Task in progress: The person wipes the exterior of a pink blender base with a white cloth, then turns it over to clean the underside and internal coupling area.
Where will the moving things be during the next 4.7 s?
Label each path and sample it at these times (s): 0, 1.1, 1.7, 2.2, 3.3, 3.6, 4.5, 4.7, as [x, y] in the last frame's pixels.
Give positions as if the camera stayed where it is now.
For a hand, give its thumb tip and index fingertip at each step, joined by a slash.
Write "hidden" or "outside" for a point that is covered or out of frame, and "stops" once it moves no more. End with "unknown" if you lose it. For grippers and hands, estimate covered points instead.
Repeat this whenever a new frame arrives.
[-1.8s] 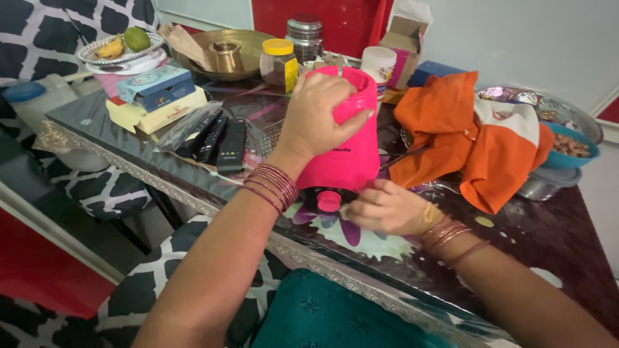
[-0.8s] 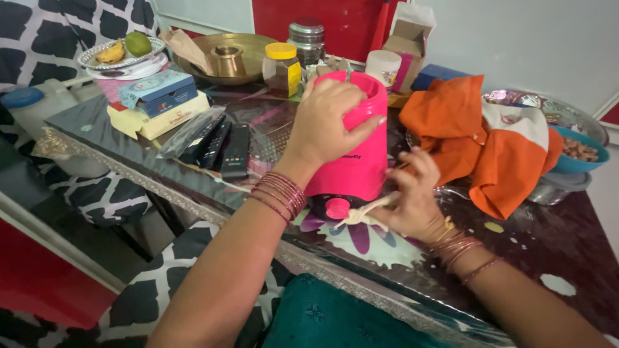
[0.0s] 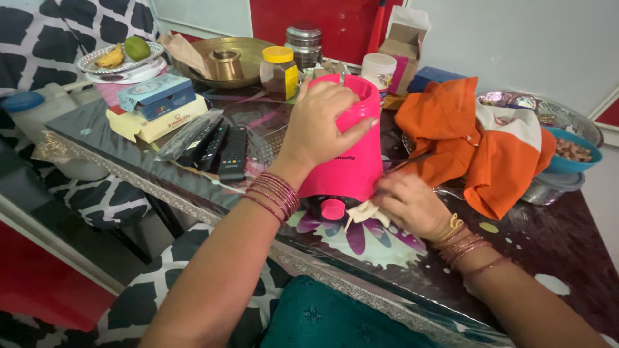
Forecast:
pink blender base: [342, 151] [340, 148] [343, 147] [341, 145] [342, 134] [342, 123] [350, 127] [347, 131]
white cloth: [366, 213] [331, 223] [346, 220] [380, 133] [378, 95] [353, 66] [400, 134] [390, 146]
left hand: [371, 122]/[353, 106] [369, 120]/[352, 103] [368, 119]/[351, 103] [367, 113]/[352, 99] [324, 82]/[309, 65] [330, 76]/[313, 64] [354, 43]/[333, 49] [390, 45]/[345, 75]
right hand: [381, 208]/[377, 195] [340, 220]/[327, 201] [352, 209]/[351, 189] [376, 139]/[389, 118] [382, 114]/[367, 104] [369, 77]/[366, 66] [382, 144]/[376, 119] [389, 157]/[379, 152]

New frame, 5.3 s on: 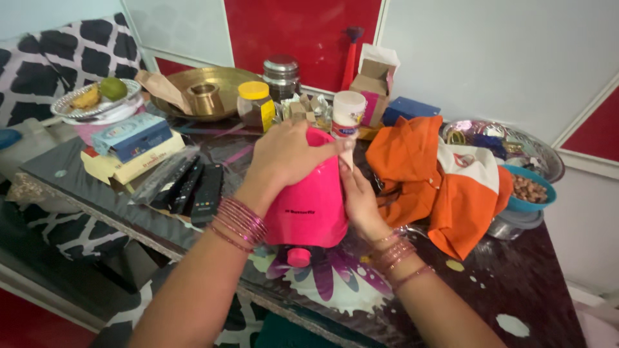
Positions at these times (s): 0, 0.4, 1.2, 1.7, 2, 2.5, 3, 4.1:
pink blender base: [307, 195] [307, 196] [311, 198] [343, 211] [321, 194] [312, 189] [300, 186] [294, 174]
white cloth: [346, 154] [384, 209] [396, 231] [396, 238] [376, 253] [376, 256] [391, 240] [283, 227]
left hand: [344, 138]/[301, 128] [352, 174]/[322, 135] [333, 166]/[312, 160] [340, 166]/[317, 168] [321, 159]/[299, 151] [311, 162]/[292, 146] [316, 152]/[301, 134] [322, 136]/[309, 116]
right hand: [346, 166]/[332, 160] [404, 191]/[389, 178] [403, 200]/[391, 208] [405, 201]/[396, 206] [389, 210]/[372, 211] [364, 226]/[356, 229] [382, 210]/[380, 213] [277, 247]/[271, 228]

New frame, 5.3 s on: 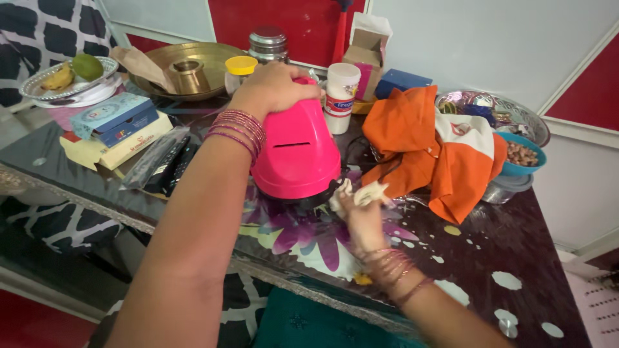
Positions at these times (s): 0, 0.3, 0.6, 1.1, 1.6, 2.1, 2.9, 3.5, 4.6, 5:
pink blender base: [295, 143] [295, 145] [298, 146] [297, 148] [294, 143] [285, 132] [295, 151] [294, 157] [288, 153] [292, 156]
white cloth: [356, 196] [336, 211] [332, 206] [329, 201] [345, 218] [346, 217] [363, 177] [391, 121] [335, 162] [328, 99]
left hand: [319, 95]/[308, 82] [319, 96]/[307, 83] [320, 97]/[308, 86] [322, 101]/[311, 88] [317, 97]/[307, 86] [301, 74]/[287, 81] [319, 108]/[310, 84] [317, 76]/[308, 89] [286, 58]/[289, 94] [285, 56]/[291, 90]
right hand: [345, 193]/[353, 189] [320, 216]/[326, 207] [323, 204]/[321, 195] [323, 202]/[324, 185] [356, 206]/[348, 212] [341, 206]/[346, 201] [370, 162]/[374, 159] [389, 128]/[393, 120] [315, 151]/[327, 125] [305, 109]/[304, 110]

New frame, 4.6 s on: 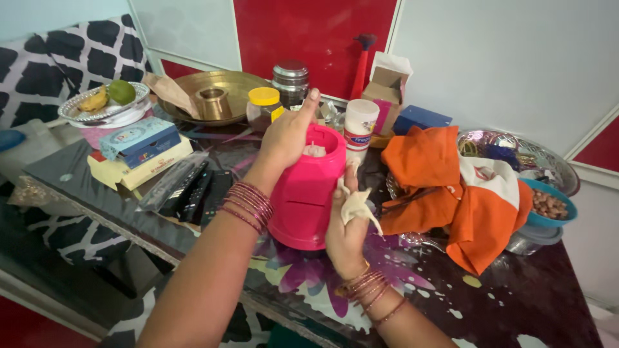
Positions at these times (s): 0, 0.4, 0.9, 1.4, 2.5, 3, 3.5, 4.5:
white cloth: [356, 203] [352, 137] [327, 220] [311, 251] [339, 234] [310, 236] [372, 189] [371, 195]
left hand: [312, 96]/[313, 129] [311, 95]/[316, 125] [314, 96]/[317, 127] [319, 99]/[316, 133] [319, 101]/[313, 138] [318, 98]/[317, 125] [317, 98]/[320, 118] [316, 96]/[315, 123]
right hand: [336, 190]/[350, 164] [328, 146]/[327, 146] [329, 247]/[309, 220] [312, 267]/[288, 241] [348, 237]/[329, 215] [308, 223]/[299, 196] [359, 193]/[360, 179] [356, 194]/[349, 193]

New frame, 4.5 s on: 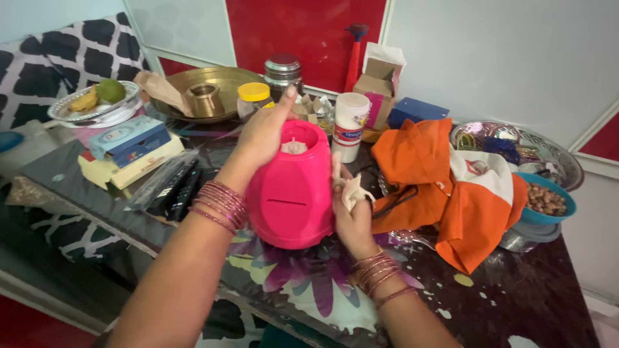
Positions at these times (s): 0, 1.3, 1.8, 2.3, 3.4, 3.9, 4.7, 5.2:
white cloth: [352, 190] [292, 211] [245, 272] [353, 229] [348, 225] [336, 241] [340, 233] [342, 234]
right hand: [336, 189]/[331, 188] [302, 215]/[293, 194] [262, 260]/[252, 242] [359, 231]/[355, 231] [350, 234]/[344, 225] [342, 239]/[337, 236] [346, 236]/[341, 229] [347, 238]/[340, 229]

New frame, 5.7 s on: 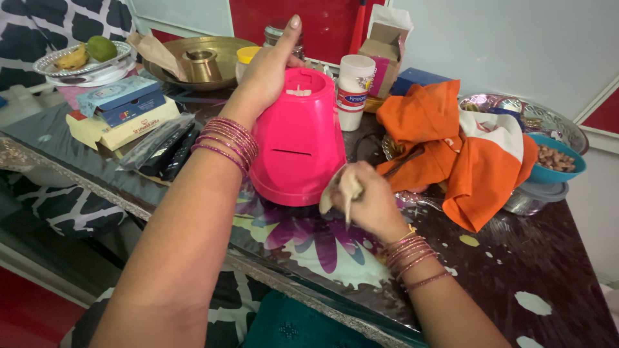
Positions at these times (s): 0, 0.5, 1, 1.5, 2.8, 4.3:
pink blender base: [297, 141] [295, 141] [293, 139] [294, 140] [277, 125] [281, 137]
white cloth: [340, 190] [344, 133] [283, 176] [316, 191] [328, 183] [362, 176]
left hand: [295, 23]/[300, 73] [289, 22]/[299, 68] [289, 22]/[298, 70] [290, 23]/[298, 67] [301, 128]/[311, 106] [306, 186]/[314, 163]
right hand: [337, 198]/[342, 181] [335, 118]/[342, 110] [297, 193]/[277, 169] [331, 197]/[307, 172] [325, 175]/[327, 161] [357, 185]/[352, 182]

